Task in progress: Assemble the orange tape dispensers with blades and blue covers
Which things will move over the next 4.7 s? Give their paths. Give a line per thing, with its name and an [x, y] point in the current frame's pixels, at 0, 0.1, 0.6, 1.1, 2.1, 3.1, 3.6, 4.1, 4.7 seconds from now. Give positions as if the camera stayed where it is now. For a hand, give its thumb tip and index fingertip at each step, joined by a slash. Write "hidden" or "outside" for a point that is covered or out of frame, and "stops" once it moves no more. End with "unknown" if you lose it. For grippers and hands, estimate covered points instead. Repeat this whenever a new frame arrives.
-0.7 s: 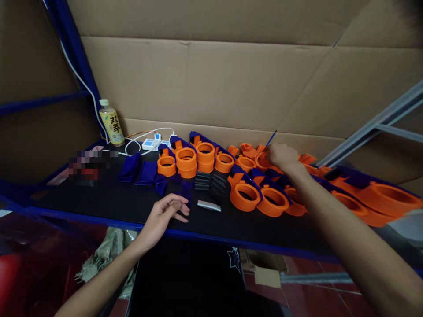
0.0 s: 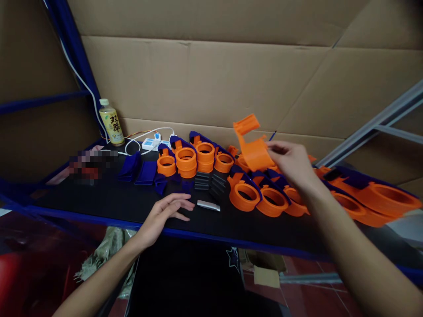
orange tape dispenser body: [253, 148] [227, 188] [170, 221] [170, 232] hidden [184, 236] [183, 238] [181, 238] [174, 239]
serrated metal blade: hidden hidden hidden [204, 204] [187, 192] [184, 188] [184, 189] stops
black roller: hidden hidden hidden hidden hidden [198, 194] [184, 195] [182, 195] [180, 196]
left hand: [180, 200]/[190, 195] [178, 201]/[189, 188] [165, 187]/[183, 188] [176, 193]/[183, 195] unknown
right hand: [262, 147]/[257, 144] [233, 178]/[229, 177] [212, 205]/[205, 200] [214, 205]/[213, 208] [202, 195]/[194, 188] [207, 198]/[198, 189] [192, 198]/[188, 194] [192, 198]/[185, 195] [198, 193]/[188, 189]

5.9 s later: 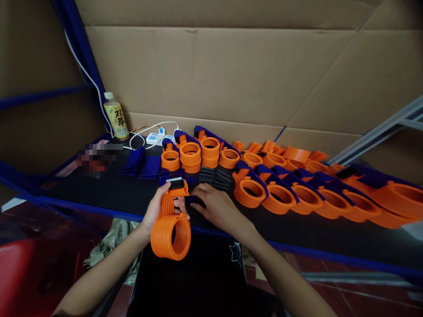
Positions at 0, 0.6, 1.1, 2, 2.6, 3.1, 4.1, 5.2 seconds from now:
orange tape dispenser body: [171, 228] [176, 229] [168, 231] [169, 235] [173, 239] [176, 241] [176, 237] [168, 224]
serrated metal blade: [174, 180] [176, 181] [174, 180] [182, 185] [182, 188] [183, 189] hidden hidden
black roller: [176, 185] [179, 187] [177, 185] [182, 190] [181, 193] [182, 196] hidden hidden
small blue end cap: [195, 202] [195, 192] [193, 190] [194, 195] [193, 199] [192, 201] [173, 200] hidden
blue plastic cover: [151, 167] [151, 167] [151, 167] [151, 167] [151, 167] [151, 167] [151, 167] [160, 158]
left hand: [170, 183]/[183, 200] [174, 183]/[182, 189] [170, 181]/[182, 202] [178, 184]/[184, 202] [187, 199]/[186, 195] [188, 200]/[187, 197] [181, 197]/[184, 191] [153, 177]/[176, 177]
right hand: [195, 203]/[189, 196] [196, 194]/[190, 188] [192, 200]/[188, 182] [194, 205]/[191, 189] [195, 207]/[194, 196] [196, 208]/[194, 199] [184, 176]/[177, 172] [167, 159]/[175, 155]

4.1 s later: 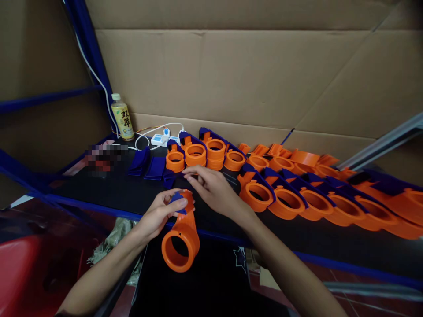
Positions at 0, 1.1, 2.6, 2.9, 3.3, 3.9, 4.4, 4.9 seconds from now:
orange tape dispenser body: [181, 240] [173, 226] [198, 214] [198, 215] [198, 218] [191, 217] [191, 220] [197, 231]
serrated metal blade: hidden hidden hidden hidden hidden [169, 201] [177, 214] [183, 228]
small blue end cap: [178, 202] hidden [168, 195] [169, 194] [171, 198] [176, 221] [184, 237] hidden
blue plastic cover: [156, 168] [165, 159] [202, 192] [200, 193] [200, 195] [205, 214] [211, 232] [214, 238]
left hand: [187, 199]/[189, 193] [159, 178]/[181, 178] [175, 189]/[171, 180] [176, 190]/[171, 180] [183, 200]/[172, 180] [192, 223]/[178, 182] [201, 248]/[190, 193] [210, 269]/[198, 205]
right hand: [189, 178]/[182, 174] [173, 161]/[181, 156] [217, 197]/[214, 182] [214, 198]/[211, 183] [216, 200]/[211, 186] [216, 209]/[209, 204] [205, 207]/[203, 205] [212, 219]/[206, 212]

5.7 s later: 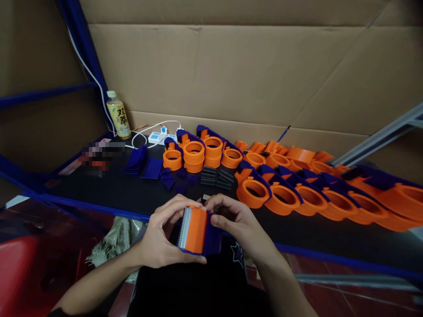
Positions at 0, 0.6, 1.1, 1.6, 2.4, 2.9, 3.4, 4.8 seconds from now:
orange tape dispenser body: [196, 232] [198, 217] [263, 150] [233, 144] [234, 146] stops
orange tape dispenser body: [254, 158] [254, 158] hidden hidden hidden [255, 157] hidden [185, 232]
small blue end cap: hidden [167, 203] [236, 129] hidden hidden hidden hidden hidden
blue plastic cover: [213, 236] [197, 198] [261, 132] [233, 133] [234, 135] [236, 137] stops
left hand: [206, 263]/[200, 206] [182, 202]/[170, 180] [183, 186]/[196, 188] [189, 193]/[200, 197] [191, 194]/[201, 198] [192, 195]/[201, 198] [192, 195]/[201, 199] [194, 193]/[197, 191]
right hand: [209, 217]/[208, 212] [196, 243]/[204, 200] [248, 157]/[264, 134] [226, 146]/[236, 132] [227, 146]/[237, 132] [249, 150]/[253, 145] unknown

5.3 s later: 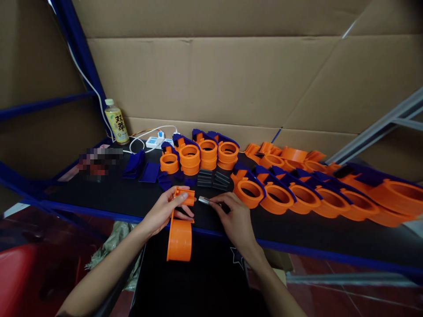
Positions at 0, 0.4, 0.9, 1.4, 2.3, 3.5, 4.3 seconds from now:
orange tape dispenser body: [180, 232] [185, 234] [184, 243] [184, 237] [188, 236] [176, 237] [177, 234]
serrated metal blade: [205, 201] [205, 200] [192, 196] [188, 191] [185, 189] [179, 188] [176, 186]
left hand: [188, 193]/[190, 187] [190, 202]/[193, 187] [194, 209]/[198, 201] [190, 199]/[191, 195] [189, 199]/[191, 194] [180, 192]/[182, 193] [178, 187]/[181, 187]
right hand: [211, 200]/[210, 203] [208, 201]/[208, 202] [196, 196]/[192, 195] [211, 185]/[205, 179] [197, 198]/[192, 193] [192, 186]/[188, 182] [194, 194]/[187, 188]

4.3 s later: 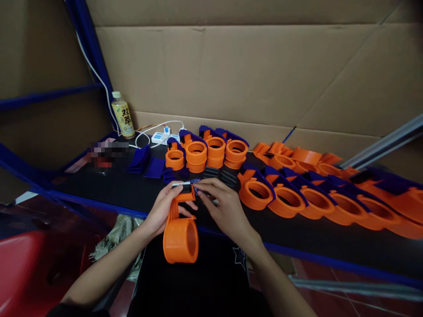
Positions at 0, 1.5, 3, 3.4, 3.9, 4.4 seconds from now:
orange tape dispenser body: [180, 232] [174, 234] [179, 239] [180, 233] [174, 234] [171, 234]
serrated metal blade: [181, 183] [186, 186] [186, 188] [191, 185] hidden hidden
small blue end cap: [196, 185] [198, 198] [197, 199] [197, 198] [173, 195] [173, 197]
left hand: [183, 184]/[186, 185] [185, 187]/[189, 186] [190, 206]/[191, 190] [195, 209]/[193, 190] [185, 197]/[186, 190] [186, 201]/[187, 195]
right hand: [200, 193]/[192, 186] [194, 206]/[194, 192] [195, 209]/[196, 194] [196, 206]/[191, 183] [177, 162]/[168, 156] [145, 159]/[138, 161]

